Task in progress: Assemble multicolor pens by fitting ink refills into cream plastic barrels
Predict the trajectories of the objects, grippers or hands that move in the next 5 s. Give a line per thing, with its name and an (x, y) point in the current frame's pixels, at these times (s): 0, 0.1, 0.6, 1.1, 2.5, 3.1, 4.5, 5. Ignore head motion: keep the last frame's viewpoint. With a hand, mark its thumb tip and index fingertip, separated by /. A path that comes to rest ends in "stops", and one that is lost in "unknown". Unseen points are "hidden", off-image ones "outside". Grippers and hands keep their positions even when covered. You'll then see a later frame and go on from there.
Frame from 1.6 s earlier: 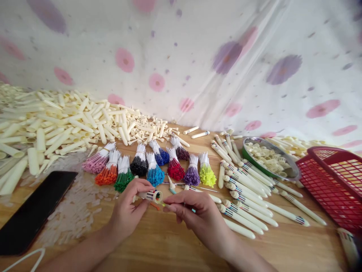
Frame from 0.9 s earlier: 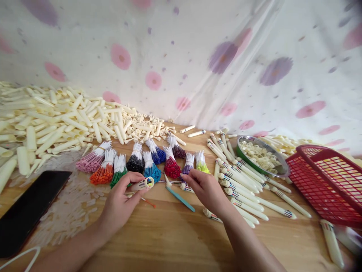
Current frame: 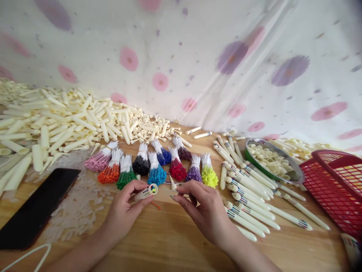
cream multicolor pen barrel with refills: (146, 193) (146, 194) (147, 195) (151, 197) (147, 197) (146, 195) (134, 201) (133, 198)
teal tweezers: (180, 196) (177, 196) (173, 195) (172, 198) (169, 201) (167, 183) hidden hidden
left hand: (149, 196)/(147, 191) (150, 197)/(148, 192) (151, 197)/(149, 193) (149, 200)/(158, 188) (145, 195)/(151, 195) (144, 196)/(149, 194) (138, 199)/(134, 199) (134, 196)/(132, 197)
right hand: (177, 196)/(178, 197) (174, 195)/(175, 197) (171, 195)/(174, 199) (174, 195)/(177, 203) (169, 205)/(165, 203) (169, 186)/(171, 189) (155, 219)/(139, 212) (147, 215)/(137, 210)

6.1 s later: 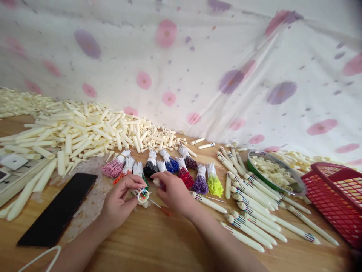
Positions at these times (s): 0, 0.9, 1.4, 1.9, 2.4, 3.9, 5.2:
cream multicolor pen barrel with refills: (140, 195) (145, 197) (145, 198) (146, 197) (147, 197) (159, 189) (167, 198)
cream pen top cap: (157, 181) (163, 201) (165, 202) (161, 197) (161, 193) (175, 181) (176, 175)
left hand: (140, 192)/(140, 191) (147, 196)/(147, 196) (149, 198)/(148, 198) (150, 198)/(148, 196) (153, 198)/(155, 192) (153, 195)/(152, 197) (169, 204)/(166, 208)
right hand: (157, 186)/(150, 178) (167, 205)/(159, 196) (167, 205)/(160, 196) (166, 203)/(159, 190) (166, 195)/(159, 188) (174, 173)/(180, 185) (185, 174)/(165, 174)

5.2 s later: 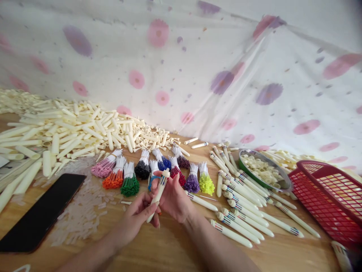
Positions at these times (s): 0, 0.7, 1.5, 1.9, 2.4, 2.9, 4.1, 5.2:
cream multicolor pen barrel with refills: (157, 197) (156, 196) (160, 199) (156, 193) (156, 194) (157, 195) (196, 160) hidden
cream pen top cap: (166, 174) (165, 171) (171, 178) (165, 172) (165, 173) (166, 174) (198, 160) hidden
left hand: (159, 203)/(156, 207) (157, 200)/(159, 203) (156, 201)/(160, 211) (156, 197)/(157, 208) (154, 195)/(157, 210) (156, 198)/(157, 211) (146, 190)/(147, 190) (124, 187)/(127, 168)
right hand: (174, 172)/(155, 173) (165, 173)/(153, 173) (173, 166)/(163, 174) (162, 177)/(157, 168) (165, 175)/(158, 168) (172, 167)/(157, 168) (189, 163)/(188, 152) (140, 187)/(138, 171)

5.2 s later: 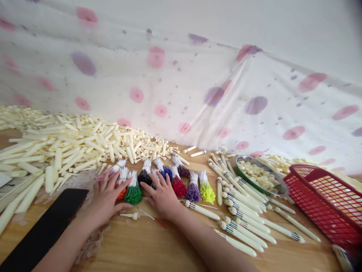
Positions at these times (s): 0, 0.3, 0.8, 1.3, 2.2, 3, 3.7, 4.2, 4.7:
empty cream pen barrel: hidden hidden hidden (93, 160) (104, 181) (109, 205) (109, 208) (109, 208) (113, 208)
small cream pen insert: hidden hidden hidden hidden hidden hidden hidden (160, 148) (143, 176)
bundle of orange refills: (121, 186) (128, 179) stops
bundle of green refills: (133, 190) (139, 183) stops
bundle of pink refills: (111, 172) (117, 169) stops
left hand: (127, 200)/(129, 180) (137, 192)/(138, 174) (86, 160)/(86, 152) (93, 161)/(95, 157) (108, 182)/(110, 176) (113, 205)/(116, 204) (113, 208)/(117, 204) (112, 207)/(117, 203) (112, 206)/(120, 205)
right hand: (143, 198)/(141, 183) (150, 189)/(146, 177) (153, 203)/(157, 218) (135, 222)/(136, 211) (146, 209)/(148, 202) (148, 153)/(144, 152) (163, 143)/(163, 141) (157, 151)/(158, 149) (141, 174)/(139, 173)

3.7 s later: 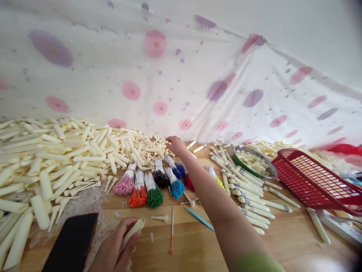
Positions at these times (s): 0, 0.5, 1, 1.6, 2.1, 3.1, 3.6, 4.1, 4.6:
empty cream pen barrel: (132, 232) (132, 232) (136, 229) (154, 245) (157, 245) (159, 256) (160, 254) (160, 253) (161, 250)
small cream pen insert: hidden (163, 148) (162, 187) (166, 236) (169, 233) (169, 237) hidden hidden hidden
left hand: (138, 231)/(138, 224) (137, 230)/(138, 222) (137, 229)/(141, 223) (152, 250)/(151, 266) (156, 252)/(159, 256) (156, 251)/(155, 270) (160, 247)/(163, 267) (163, 247)/(164, 265) (163, 246)/(163, 265)
right hand: (167, 143)/(166, 141) (160, 152)/(161, 149) (160, 186)/(155, 185) (166, 242)/(156, 240) (166, 240)/(163, 238) (170, 242)/(165, 239) (163, 229)/(174, 235) (162, 222)/(171, 234) (162, 219)/(170, 233)

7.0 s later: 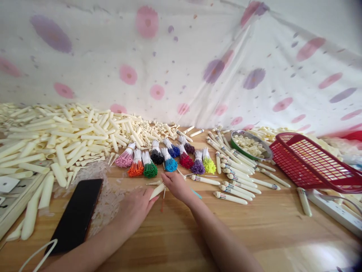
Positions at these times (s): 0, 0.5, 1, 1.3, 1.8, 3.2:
empty cream pen barrel: (156, 191) (157, 189) (159, 194) (168, 200) (176, 201) (170, 208)
left hand: (158, 195)/(155, 196) (159, 193)/(156, 197) (163, 193)/(156, 205) (169, 203)/(165, 210) (173, 200)/(174, 204) unknown
right hand: (161, 173)/(167, 184) (164, 173)/(168, 184) (165, 173)/(169, 185) (174, 180)/(177, 193) (185, 184)/(185, 195) unknown

